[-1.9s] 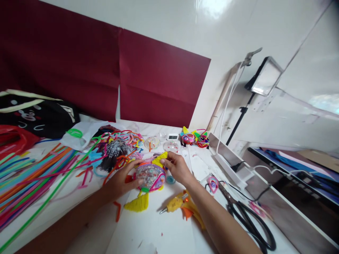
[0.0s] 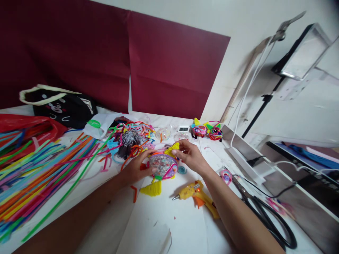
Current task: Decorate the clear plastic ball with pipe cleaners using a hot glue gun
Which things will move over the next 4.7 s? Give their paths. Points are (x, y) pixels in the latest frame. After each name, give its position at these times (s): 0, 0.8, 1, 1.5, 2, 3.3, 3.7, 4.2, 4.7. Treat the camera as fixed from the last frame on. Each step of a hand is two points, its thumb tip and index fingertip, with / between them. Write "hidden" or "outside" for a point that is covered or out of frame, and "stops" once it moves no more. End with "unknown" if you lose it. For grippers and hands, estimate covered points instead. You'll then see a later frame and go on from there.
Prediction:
right hand: (171, 151)/(174, 149) (173, 148)/(176, 146) (174, 148)/(176, 145) (176, 145)/(178, 143) (178, 143)/(179, 143) (187, 136)/(185, 139) (193, 132)/(189, 136) (174, 165)/(173, 167) (154, 199)/(152, 200)

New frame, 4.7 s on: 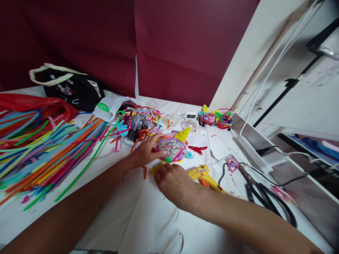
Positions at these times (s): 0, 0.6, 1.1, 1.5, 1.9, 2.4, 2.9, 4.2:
yellow pipe cleaner triangle: (155, 169) (151, 174) (152, 179) (152, 179) (152, 178) (152, 178) (152, 179) (159, 184)
right hand: (162, 178)/(159, 179) (157, 184)/(155, 183) (156, 193)/(155, 193) (157, 193)/(156, 193) (157, 194)/(156, 194) (156, 195)/(156, 193) (157, 194)/(156, 193) (180, 168)/(177, 168)

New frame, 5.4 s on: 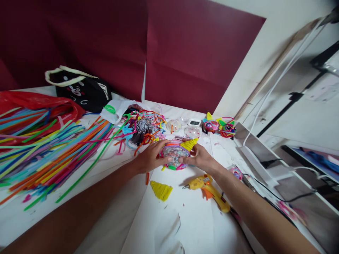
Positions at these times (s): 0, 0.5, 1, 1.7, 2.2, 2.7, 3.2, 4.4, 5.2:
left hand: (170, 158)/(170, 142) (169, 154)/(168, 139) (158, 133)/(160, 135) (161, 185)/(163, 184) (190, 175)/(189, 178) (171, 161)/(170, 139) (173, 165)/(172, 142) stops
right hand: (179, 162)/(180, 142) (180, 161)/(180, 146) (180, 160)/(183, 150) (181, 161)/(181, 147) (182, 160)/(181, 148) (183, 161)/(179, 146) (185, 162)/(180, 142) (213, 192)/(213, 194) (221, 193)/(217, 184)

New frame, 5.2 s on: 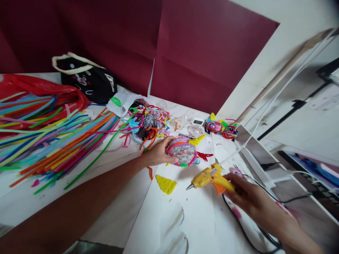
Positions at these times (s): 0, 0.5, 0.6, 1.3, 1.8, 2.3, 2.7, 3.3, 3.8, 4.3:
yellow hot glue gun: (211, 177) (230, 155) (241, 150) (214, 147) (218, 136) (222, 137) (221, 138) (213, 140) (203, 146) (195, 159)
right hand: (225, 190)/(220, 182) (240, 174)/(236, 165) (242, 171)/(244, 163) (211, 161)/(219, 154) (214, 150)/(224, 144) (221, 153)/(228, 143) (219, 155)/(222, 145) (212, 155)/(217, 148) (206, 159)/(211, 154) (200, 169)/(199, 160)

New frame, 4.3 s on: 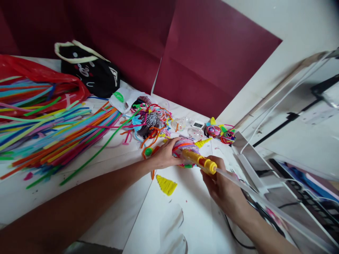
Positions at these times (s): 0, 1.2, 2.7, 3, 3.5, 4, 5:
yellow hot glue gun: (200, 161) (189, 169) (192, 168) (198, 168) (220, 178) (207, 191) (208, 193)
right hand: (203, 172)/(203, 162) (202, 174)/(193, 166) (201, 174)/(196, 165) (202, 176)/(201, 165) (218, 188)/(222, 189) (216, 195)/(215, 191) (191, 157)/(182, 149)

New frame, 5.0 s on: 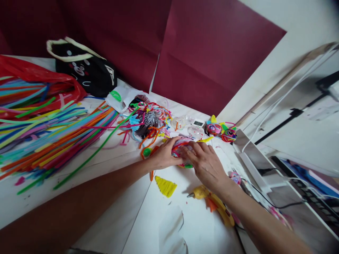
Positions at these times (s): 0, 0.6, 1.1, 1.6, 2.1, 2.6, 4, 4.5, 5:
left hand: (184, 161)/(183, 139) (181, 156)/(183, 139) (178, 147)/(183, 138) (179, 147)/(183, 138) (180, 147)/(183, 138) (181, 147)/(183, 139) (182, 145)/(183, 138) (182, 147)/(183, 138) (179, 148)/(182, 139)
right hand: (191, 157)/(181, 149) (189, 156)/(181, 149) (189, 155)/(180, 148) (192, 156)/(183, 148) (208, 170)/(199, 161) (218, 195)/(208, 188) (218, 197)/(207, 191) (226, 173)/(217, 167) (212, 135)/(207, 134)

